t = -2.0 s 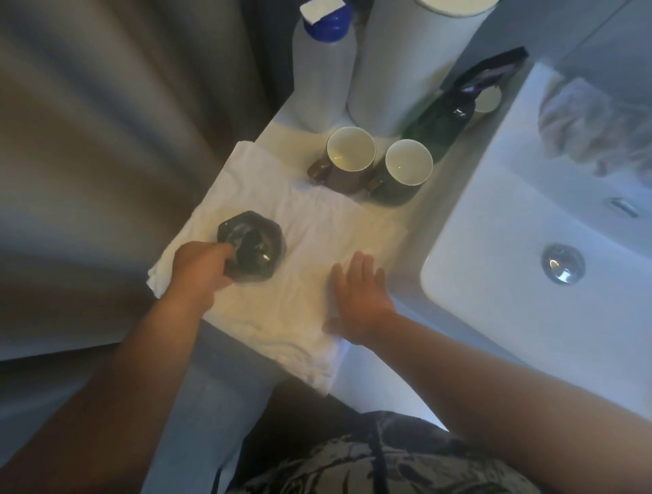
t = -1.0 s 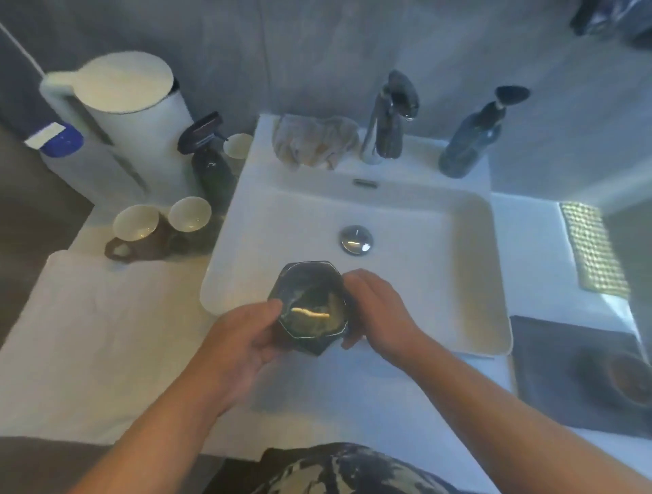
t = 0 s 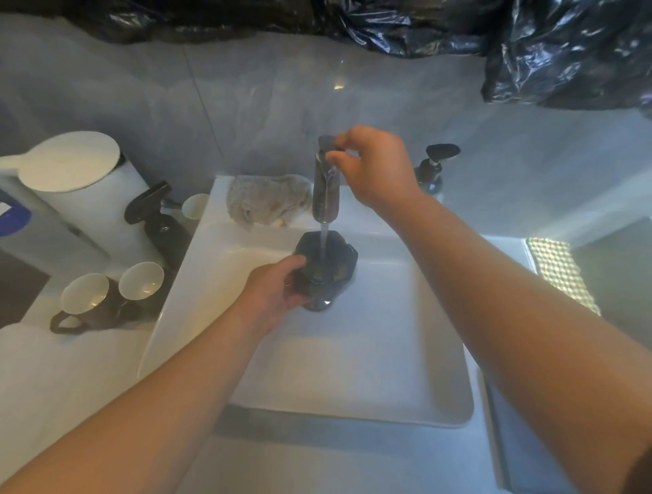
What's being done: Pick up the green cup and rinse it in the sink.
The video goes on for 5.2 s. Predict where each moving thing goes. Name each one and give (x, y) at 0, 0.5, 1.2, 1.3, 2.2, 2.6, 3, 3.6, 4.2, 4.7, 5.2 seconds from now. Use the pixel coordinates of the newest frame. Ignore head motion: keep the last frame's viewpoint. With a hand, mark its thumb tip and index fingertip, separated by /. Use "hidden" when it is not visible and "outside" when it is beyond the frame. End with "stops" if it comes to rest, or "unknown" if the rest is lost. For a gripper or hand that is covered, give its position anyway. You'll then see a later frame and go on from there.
dark green hexagonal cup: (325, 265) (329, 263) (320, 260) (318, 262) (323, 266) (322, 259) (318, 254) (329, 254) (319, 258) (322, 266) (323, 266)
left hand: (303, 261)/(309, 267) (299, 263)/(321, 267) (308, 253)/(317, 264) (311, 254)/(318, 266) (311, 277)/(321, 262) (306, 242)/(316, 250) (322, 264)/(318, 245) (347, 278)/(331, 225) (299, 241)/(308, 234) (300, 244)/(312, 247) (305, 238)/(319, 247)
right hand: (330, 149)/(336, 147) (355, 247)/(342, 243) (348, 263)/(330, 257) (341, 274)/(326, 263) (349, 260)/(338, 264) (342, 252)/(339, 244) (324, 271)/(331, 236) (346, 249)/(328, 242) (325, 258)/(329, 240) (337, 242)/(319, 247) (352, 230)/(327, 261)

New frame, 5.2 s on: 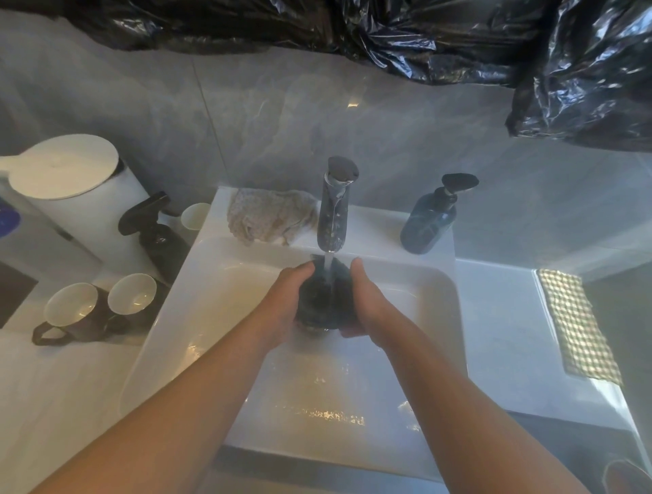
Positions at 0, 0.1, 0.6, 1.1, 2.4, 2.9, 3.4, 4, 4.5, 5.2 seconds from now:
dark green hexagonal cup: (325, 292) (325, 295) (326, 294) (322, 295) (326, 291) (325, 287) (328, 298) (313, 312) (317, 309) (314, 315)
left hand: (307, 263)/(322, 273) (297, 260)/(318, 276) (294, 263)/(323, 281) (287, 263)/(318, 283) (306, 277)/(326, 256) (310, 257)/(330, 271) (331, 300)/(328, 271) (312, 271)/(323, 286) (308, 275)/(315, 284) (305, 274)/(318, 291)
right hand: (358, 257)/(329, 286) (353, 260)/(326, 279) (352, 266)/(328, 266) (349, 270)/(326, 264) (359, 267)/(327, 272) (336, 274)/(328, 273) (350, 299)/(343, 277) (335, 282)/(322, 281) (338, 288)/(322, 289) (340, 280)/(323, 288)

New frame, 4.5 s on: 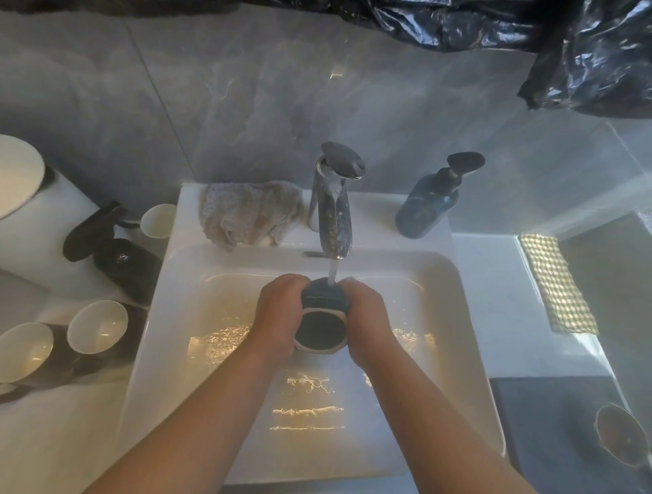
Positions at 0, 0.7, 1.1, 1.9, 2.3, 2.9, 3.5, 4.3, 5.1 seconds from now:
dark green hexagonal cup: (323, 316) (319, 322) (325, 296) (330, 293) (327, 297) (328, 298) (330, 295) (335, 297) (328, 290)
left hand: (309, 281)/(317, 288) (303, 278)/(320, 295) (307, 260)/(319, 263) (293, 252)/(321, 265) (297, 254)/(315, 269) (301, 269)/(322, 287) (316, 278)/(320, 270) (337, 260)/(344, 276) (309, 267)/(315, 269)
right hand: (342, 289)/(325, 293) (343, 279)/(325, 291) (344, 272)/(329, 269) (346, 257)/(332, 268) (366, 270)/(335, 280) (362, 270)/(343, 258) (368, 277)/(334, 282) (358, 270)/(340, 274) (350, 264)/(339, 282)

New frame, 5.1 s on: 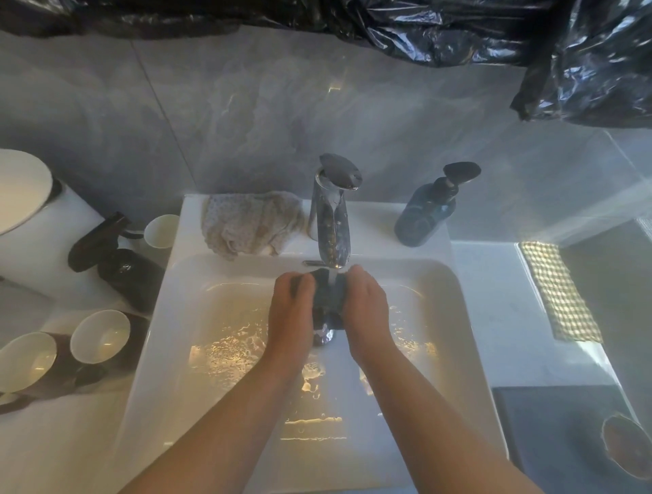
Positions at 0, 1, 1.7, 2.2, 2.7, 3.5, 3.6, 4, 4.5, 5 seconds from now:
dark green hexagonal cup: (327, 298) (333, 306) (332, 307) (329, 306) (330, 301) (328, 300) (328, 299) (326, 301) (328, 316) (325, 326)
chrome faucet lever: (341, 171) (341, 171) (341, 171) (341, 171) (335, 167) (328, 163) (328, 164) (328, 178) (341, 184) (341, 184)
left hand: (308, 276)/(314, 278) (315, 269)/(327, 272) (302, 277)/(324, 291) (304, 272)/(319, 286) (302, 268)/(319, 278) (302, 266)/(317, 278) (303, 266)/(318, 278) (302, 268)/(317, 280) (302, 290)/(314, 297) (304, 302)/(318, 299)
right hand: (349, 273)/(339, 291) (359, 275)/(336, 287) (362, 283)/(340, 307) (371, 205)/(376, 174) (345, 185)/(334, 169) (323, 168)/(328, 186) (327, 169)/(335, 187) (324, 193)/(324, 166) (363, 294)/(333, 315) (351, 318)/(335, 305)

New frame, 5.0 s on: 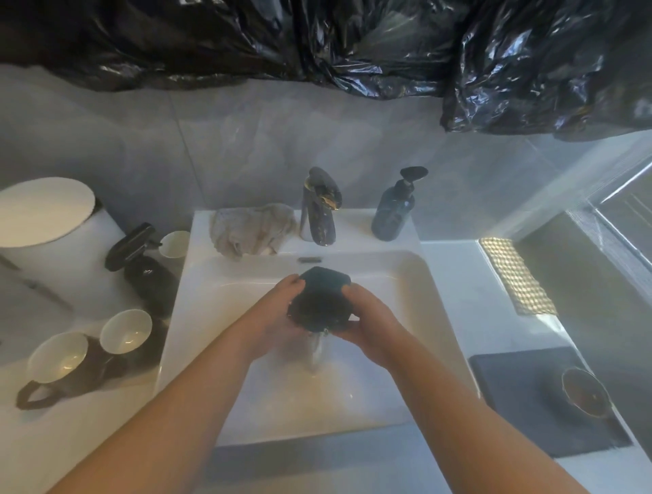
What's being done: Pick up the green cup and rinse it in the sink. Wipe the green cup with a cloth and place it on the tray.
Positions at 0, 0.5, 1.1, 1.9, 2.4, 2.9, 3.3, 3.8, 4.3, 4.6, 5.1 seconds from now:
dark green hexagonal cup: (321, 299) (318, 287) (318, 272) (334, 243) (336, 287) (292, 335) (218, 311) (206, 325) (277, 368) (313, 388) (309, 374)
gray cloth: (253, 229) (253, 229) (253, 229) (253, 229) (253, 229) (253, 229) (248, 231) (256, 292) (322, 359) (333, 372) (352, 359)
left hand: (303, 280)/(313, 279) (307, 289)/(306, 272) (302, 296)/(295, 249) (319, 296)/(304, 222) (310, 263)/(327, 264) (268, 311)/(292, 314) (204, 300)/(203, 299) (196, 315)/(187, 308) (280, 365)/(269, 346) (322, 404)/(315, 360) (307, 373)/(298, 346)
right hand: (341, 287)/(327, 283) (321, 282)/(323, 275) (329, 299)/(336, 245) (345, 298)/(349, 210) (356, 270)/(339, 268) (311, 306)/(299, 338) (257, 256)/(255, 241) (274, 280)/(267, 285) (319, 356)/(322, 359) (328, 346)/(334, 351) (348, 357)/(357, 354)

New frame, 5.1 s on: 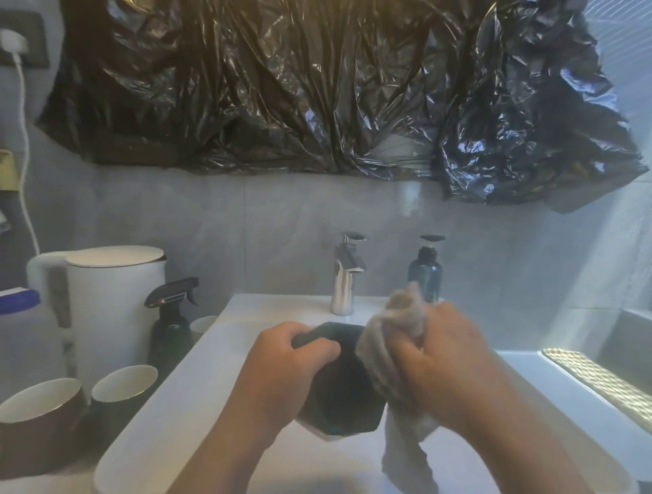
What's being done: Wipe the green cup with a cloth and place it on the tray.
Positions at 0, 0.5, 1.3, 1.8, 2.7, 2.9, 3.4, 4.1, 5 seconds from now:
dark green hexagonal cup: (339, 378) (322, 362) (361, 404) (344, 366) (361, 383) (364, 353) (355, 369) (359, 376) (342, 346)
gray cloth: (395, 367) (351, 359) (363, 349) (383, 345) (389, 339) (406, 328) (392, 337) (390, 339) (386, 343)
left hand: (337, 348)/(327, 353) (324, 321)/(322, 329) (355, 379)/(365, 365) (333, 364)/(348, 338) (369, 383)/(348, 373) (363, 372)/(343, 360) (359, 361)/(363, 336) (350, 377)/(375, 342) (333, 361)/(347, 329)
right hand: (387, 326)/(399, 341) (362, 332)/(365, 322) (355, 369)/(351, 369) (364, 346)/(361, 359) (375, 334)/(396, 347) (376, 336)/(394, 341) (368, 328)/(388, 344) (365, 339)/(370, 345) (366, 339)/(371, 356)

